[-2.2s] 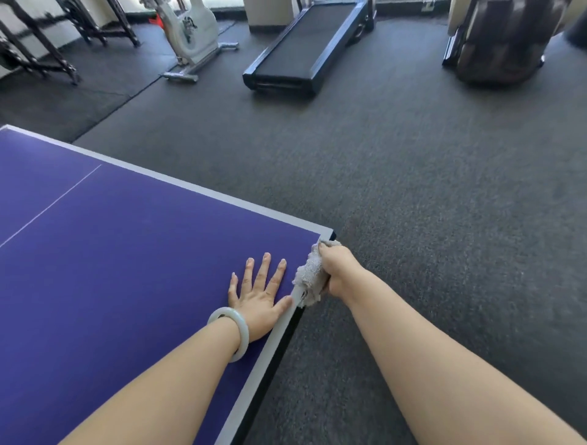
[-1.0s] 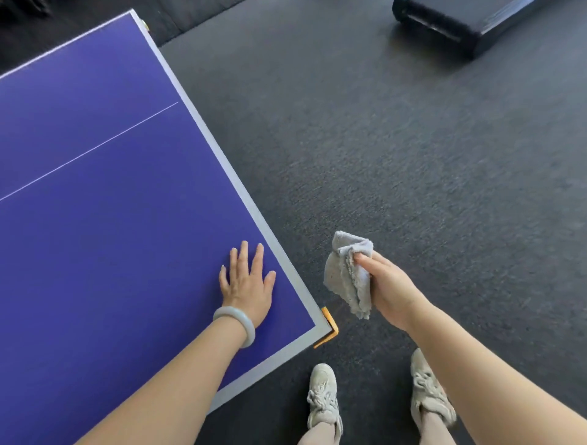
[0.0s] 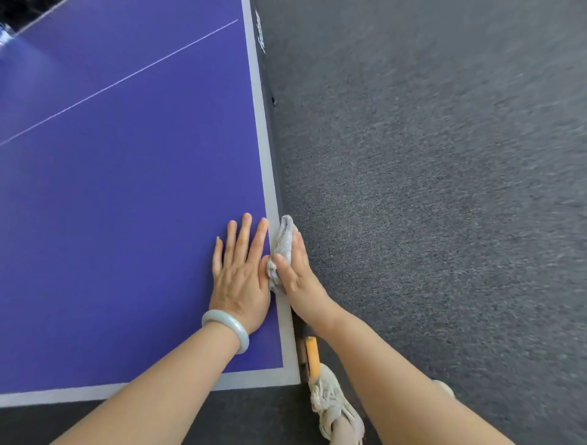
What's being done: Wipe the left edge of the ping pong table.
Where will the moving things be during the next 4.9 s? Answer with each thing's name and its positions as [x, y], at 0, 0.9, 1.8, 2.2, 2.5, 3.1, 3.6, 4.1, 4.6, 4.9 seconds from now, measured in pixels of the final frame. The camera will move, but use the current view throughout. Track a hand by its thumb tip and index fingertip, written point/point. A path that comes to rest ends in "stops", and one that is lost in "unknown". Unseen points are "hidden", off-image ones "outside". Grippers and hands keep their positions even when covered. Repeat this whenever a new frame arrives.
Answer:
gray cleaning cloth: [282, 250] [286, 286] [282, 239] [275, 180] [273, 181] [267, 153] [265, 134] [263, 113] [257, 78] [263, 119]
left hand: [261, 256]/[261, 220] [259, 253]/[260, 220] [259, 258]/[260, 224] [240, 224]/[247, 210] [249, 148]/[241, 125] [243, 130]/[243, 113] [245, 137]/[245, 116] stops
right hand: [276, 256]/[292, 227] [280, 297]/[294, 256] [275, 239]/[283, 216] [266, 175]/[276, 170] [265, 172]/[274, 164] [262, 153]/[274, 131] [259, 136]/[276, 112] [255, 110]/[272, 101] [248, 73]/[265, 73] [253, 113]/[270, 106]

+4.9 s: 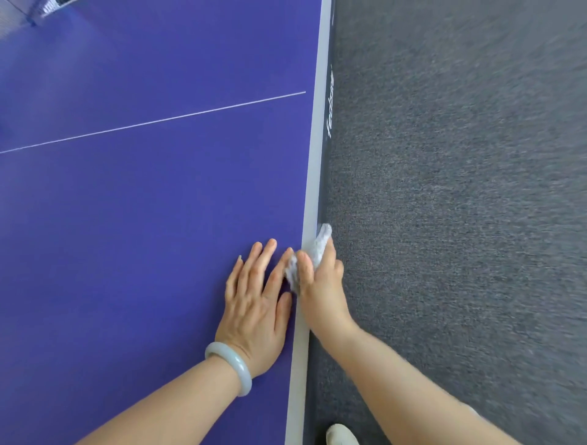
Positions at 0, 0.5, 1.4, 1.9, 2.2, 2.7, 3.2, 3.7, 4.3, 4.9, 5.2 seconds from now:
gray cleaning cloth: [310, 255] [311, 219] [314, 185] [300, 386] [305, 328] [300, 433] outside outside outside outside [298, 429]
left hand: [280, 292]/[285, 253] [282, 290]/[284, 251] [282, 289]/[284, 251] [278, 285]/[285, 249] [282, 288]/[283, 251] [271, 394]/[264, 347] stops
right hand: [299, 251]/[323, 229] [300, 221]/[323, 201] [325, 218]/[319, 173] [289, 385]/[313, 340] [298, 325]/[322, 298] outside/[314, 394] outside outside outside outside [280, 442]/[310, 388]

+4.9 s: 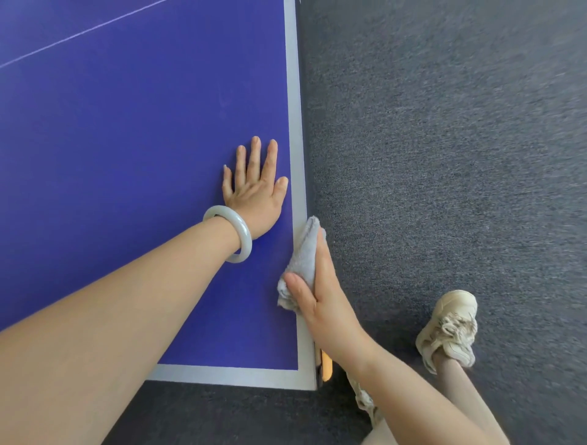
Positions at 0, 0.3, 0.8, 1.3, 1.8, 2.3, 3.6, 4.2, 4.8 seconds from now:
gray cleaning cloth: [300, 261] [301, 194] [301, 175] [298, 162] [296, 111] [296, 83] outside outside outside
left hand: [278, 176]/[269, 139] [279, 176]/[269, 139] [280, 177]/[270, 140] [280, 84]/[272, 53] [279, 79]/[274, 45] [279, 84]/[274, 40] outside outside outside
right hand: [287, 273]/[315, 225] [288, 198]/[307, 165] [290, 177]/[311, 150] [283, 158]/[302, 134] [285, 107]/[303, 84] [288, 76]/[304, 58] outside outside outside

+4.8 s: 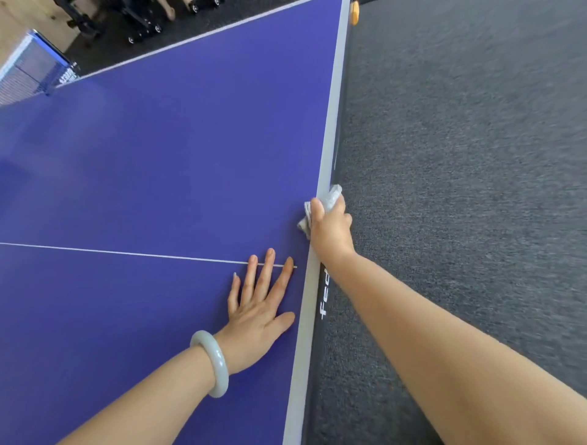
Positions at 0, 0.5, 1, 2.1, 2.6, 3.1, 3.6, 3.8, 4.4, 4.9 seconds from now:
gray cleaning cloth: [320, 207] [321, 201] [323, 201] [335, 156] [340, 133] [336, 125] [337, 92] [340, 60] [341, 46] [341, 38]
left hand: [287, 309]/[288, 260] [294, 307]/[291, 254] [318, 160]/[307, 134] [316, 164]/[305, 129] [315, 157]/[306, 124] [316, 80]/[317, 59] [323, 77]/[322, 51] [320, 83]/[320, 54] [320, 80]/[321, 49] [323, 73]/[318, 52]
right hand: [315, 199]/[338, 193] [319, 189]/[337, 193] [316, 189]/[337, 186] [336, 140]/[345, 129] [340, 126]/[346, 114] [334, 129]/[346, 105] [337, 93]/[350, 82] [339, 59]/[351, 52] [339, 46]/[352, 40] [338, 37]/[353, 31]

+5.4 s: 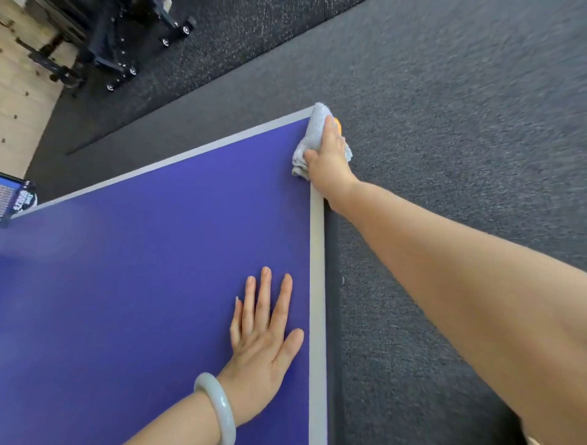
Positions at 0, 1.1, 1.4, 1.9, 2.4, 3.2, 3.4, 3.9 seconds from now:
gray cleaning cloth: [314, 140] [311, 221] [313, 148] [314, 228] [320, 156] [316, 181] [317, 242] [318, 253]
left hand: [295, 322]/[281, 277] [298, 324]/[278, 277] [294, 323]/[278, 276] [288, 315]/[285, 274] [294, 309]/[280, 268] stops
right hand: [310, 155]/[329, 119] [307, 224]/[335, 194] [310, 140]/[334, 139] [312, 226]/[336, 200] [322, 146]/[340, 131] [312, 182]/[333, 175] [311, 240]/[333, 227] [312, 252]/[334, 236]

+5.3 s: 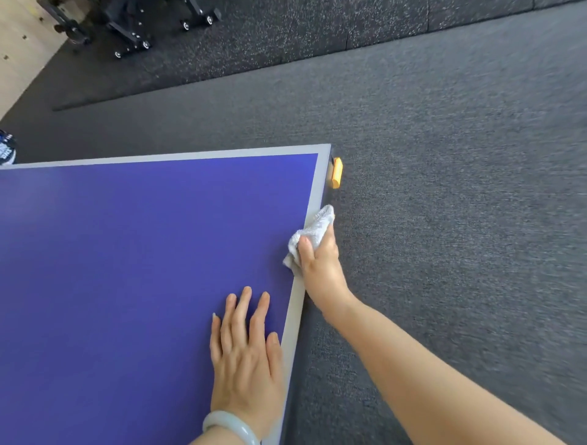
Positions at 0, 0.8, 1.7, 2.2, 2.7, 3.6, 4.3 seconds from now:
gray cleaning cloth: [308, 237] [297, 296] outside outside outside outside outside
left hand: [268, 336]/[263, 299] [255, 344]/[260, 306] outside outside outside outside outside
right hand: [301, 235]/[323, 219] [294, 295]/[311, 290] outside outside outside outside outside

